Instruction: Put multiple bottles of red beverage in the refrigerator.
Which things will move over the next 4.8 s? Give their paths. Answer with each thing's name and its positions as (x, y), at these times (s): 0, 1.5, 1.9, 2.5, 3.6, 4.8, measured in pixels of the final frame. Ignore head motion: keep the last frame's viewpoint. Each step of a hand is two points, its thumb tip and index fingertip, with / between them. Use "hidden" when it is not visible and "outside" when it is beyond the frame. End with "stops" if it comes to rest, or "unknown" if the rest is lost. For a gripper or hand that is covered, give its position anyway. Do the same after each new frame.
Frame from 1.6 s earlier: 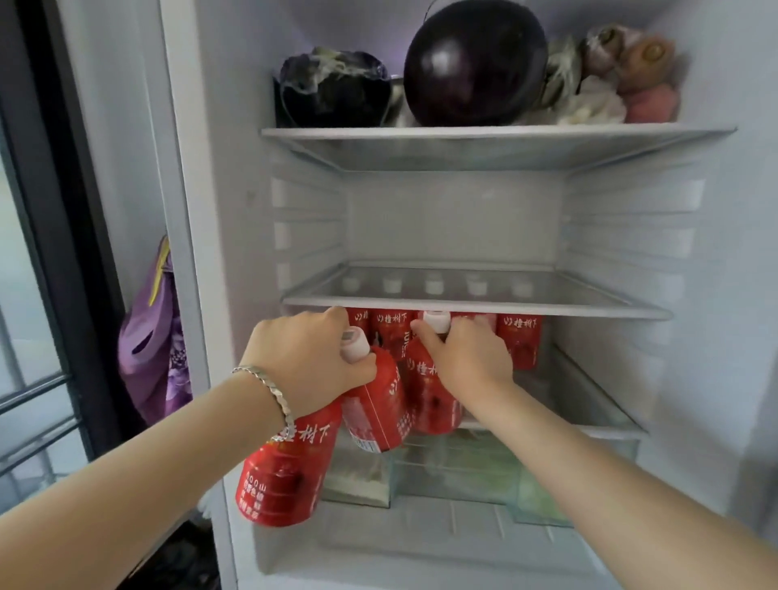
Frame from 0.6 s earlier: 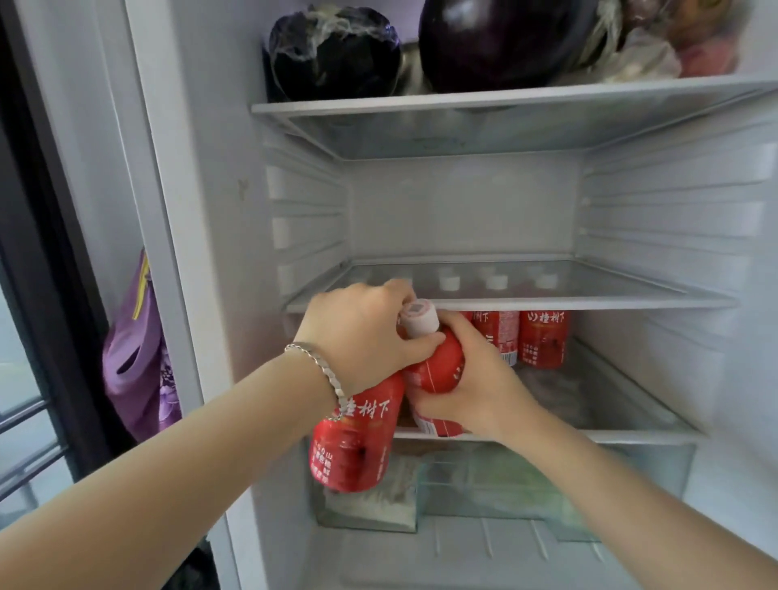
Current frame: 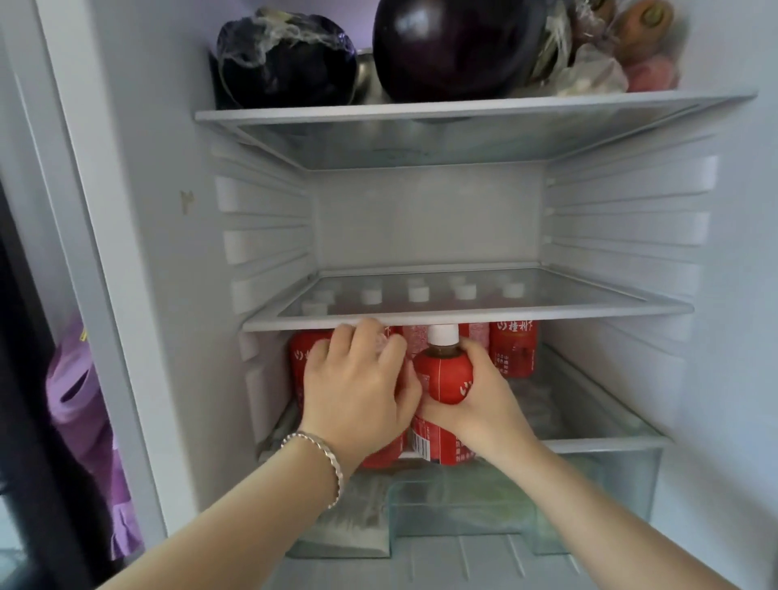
red juice bottle with white cap: (309, 358) (308, 360) (311, 376) stops
red juice bottle with white cap: (444, 399) (424, 360) stops
red juice bottle with white cap: (379, 408) (369, 365) stops
left hand: (402, 355)/(384, 360) (359, 385)/(376, 330) (319, 436)/(329, 446) unknown
right hand: (405, 400)/(430, 346) (394, 363)/(453, 329) (359, 445)/(374, 458) unknown

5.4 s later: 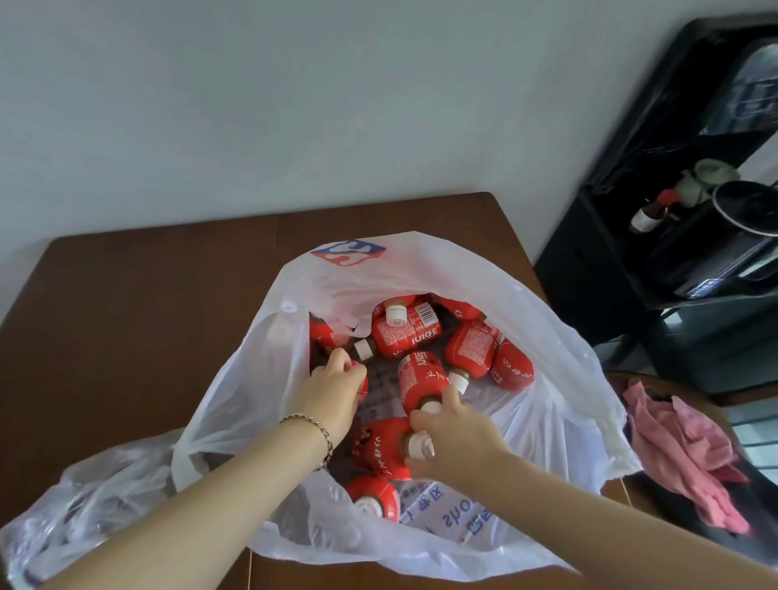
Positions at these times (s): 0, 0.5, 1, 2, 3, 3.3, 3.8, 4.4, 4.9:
red juice bottle with white cap: (354, 381) (360, 399) (327, 484) hidden hidden hidden hidden hidden hidden
red juice bottle with white cap: (387, 446) (421, 455) outside hidden hidden hidden hidden hidden hidden
red juice bottle with white cap: (423, 381) (445, 369) (464, 467) hidden hidden hidden hidden hidden hidden
left hand: (353, 389)/(355, 378) (369, 377)/(361, 374) (362, 439)/(344, 427) unknown
right hand: (401, 461)/(408, 421) (412, 442)/(422, 403) (399, 574)/(463, 541) unknown

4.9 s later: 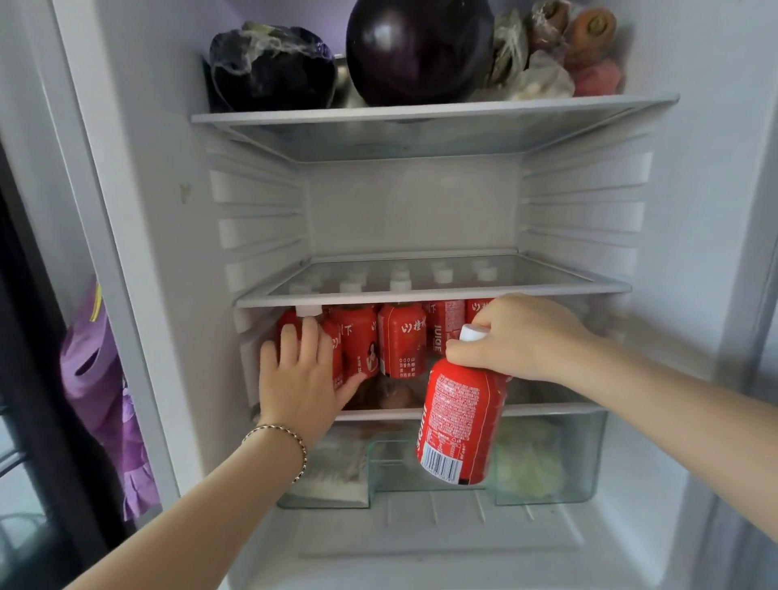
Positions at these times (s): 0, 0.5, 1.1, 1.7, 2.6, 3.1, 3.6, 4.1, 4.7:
red juice bottle with white cap: (309, 356) (293, 361) (293, 361) (293, 361) (293, 361) (293, 361) (293, 361) hidden hidden
red juice bottle with white cap: (462, 415) (486, 430) (523, 391) (529, 368) (501, 330) (501, 339) (501, 339) hidden hidden
red juice bottle with white cap: hidden (469, 353) (460, 356) (461, 361) (453, 338) (456, 329) (456, 329) hidden hidden
left hand: (341, 387)/(304, 351) (335, 393)/(346, 342) (494, 381)/(464, 317) (492, 356)/(456, 312) (385, 358)/(386, 350) (354, 389)/(370, 399) outside unknown
right hand: (438, 347)/(484, 359) (463, 364)/(506, 372) (501, 331)/(541, 339) (514, 301)/(543, 311) (436, 336)/(533, 319) (405, 373)/(400, 365) outside unknown

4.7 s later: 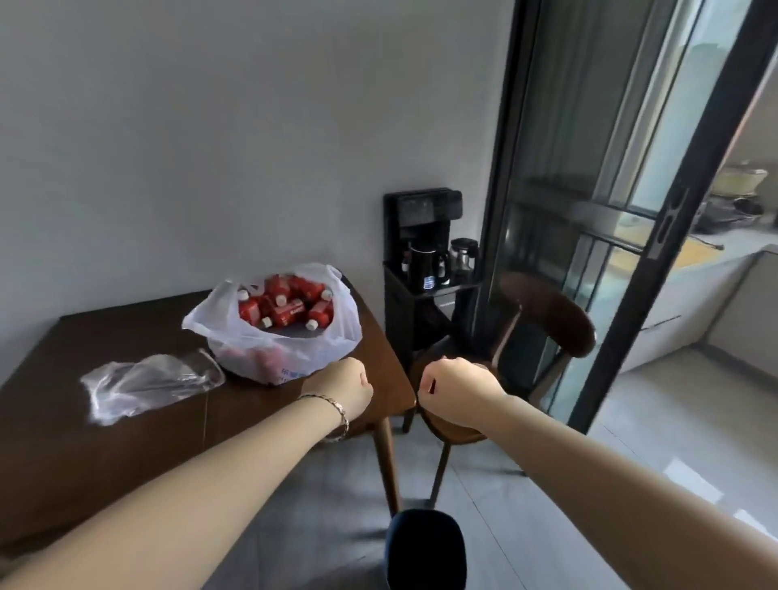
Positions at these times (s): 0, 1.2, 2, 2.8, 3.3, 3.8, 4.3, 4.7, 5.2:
red juice bottle with white cap: hidden (266, 354) (266, 340) hidden hidden (269, 350) (237, 311) (233, 283) (380, 372)
red juice bottle with white cap: (320, 315) (320, 315) (294, 323) (293, 336) (293, 335) (293, 336) (269, 293) (291, 275) (456, 412)
red juice bottle with white cap: (308, 290) (308, 290) (308, 290) (308, 290) (305, 301) (298, 304) (275, 282) (293, 273) (444, 407)
left hand: (360, 379)/(360, 385) (251, 352)/(262, 345) (272, 332)/(269, 328) (290, 336)/(289, 327) (296, 325)/(299, 315) (294, 323)/(288, 321) (264, 282)/(259, 267) (286, 263)/(278, 252) (453, 390)/(460, 363)
right hand: (425, 384)/(424, 395) (292, 339)/(284, 337) (291, 320)/(294, 311) (304, 320)/(293, 322) (310, 327)/(306, 325) (296, 314)/(299, 310) (270, 289)/(280, 282) (294, 265)/(309, 269) (475, 393)/(504, 408)

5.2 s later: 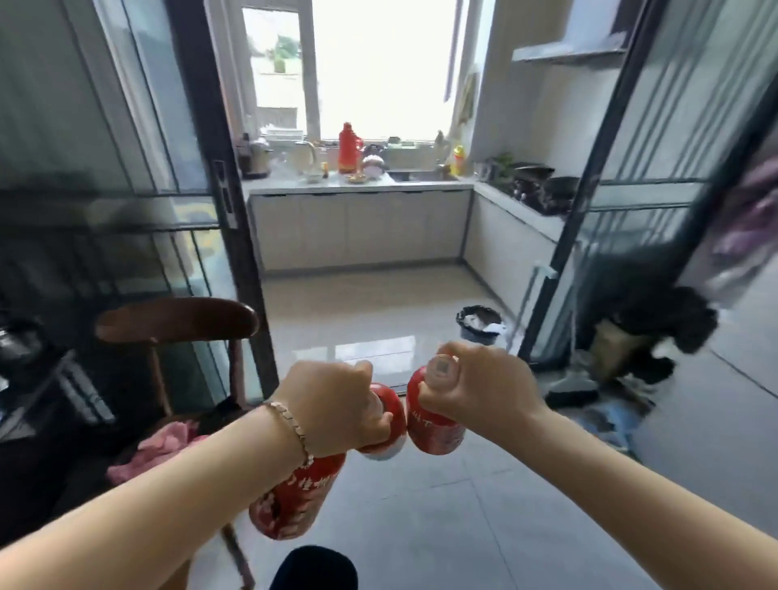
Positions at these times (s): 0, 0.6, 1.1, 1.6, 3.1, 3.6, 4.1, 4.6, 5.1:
red juice bottle with white cap: (298, 489) (734, 339) outside outside outside outside outside outside hidden
red juice bottle with white cap: (382, 422) outside outside outside outside outside outside outside hidden
red juice bottle with white cap: (435, 411) outside outside outside outside stops
left hand: (391, 403)/(360, 383) outside/(777, 293) outside outside outside outside outside outside outside/(777, 229)
right hand: (421, 381)/(434, 369) outside outside outside outside outside outside outside outside

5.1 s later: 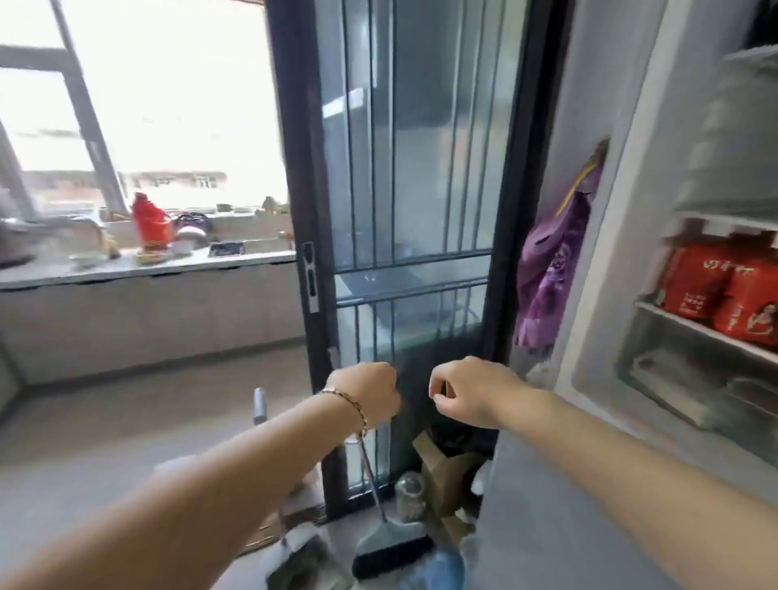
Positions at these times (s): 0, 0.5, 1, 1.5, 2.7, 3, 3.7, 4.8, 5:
left hand: (391, 384)/(388, 387) outside unknown
right hand: (430, 388)/(425, 392) outside unknown

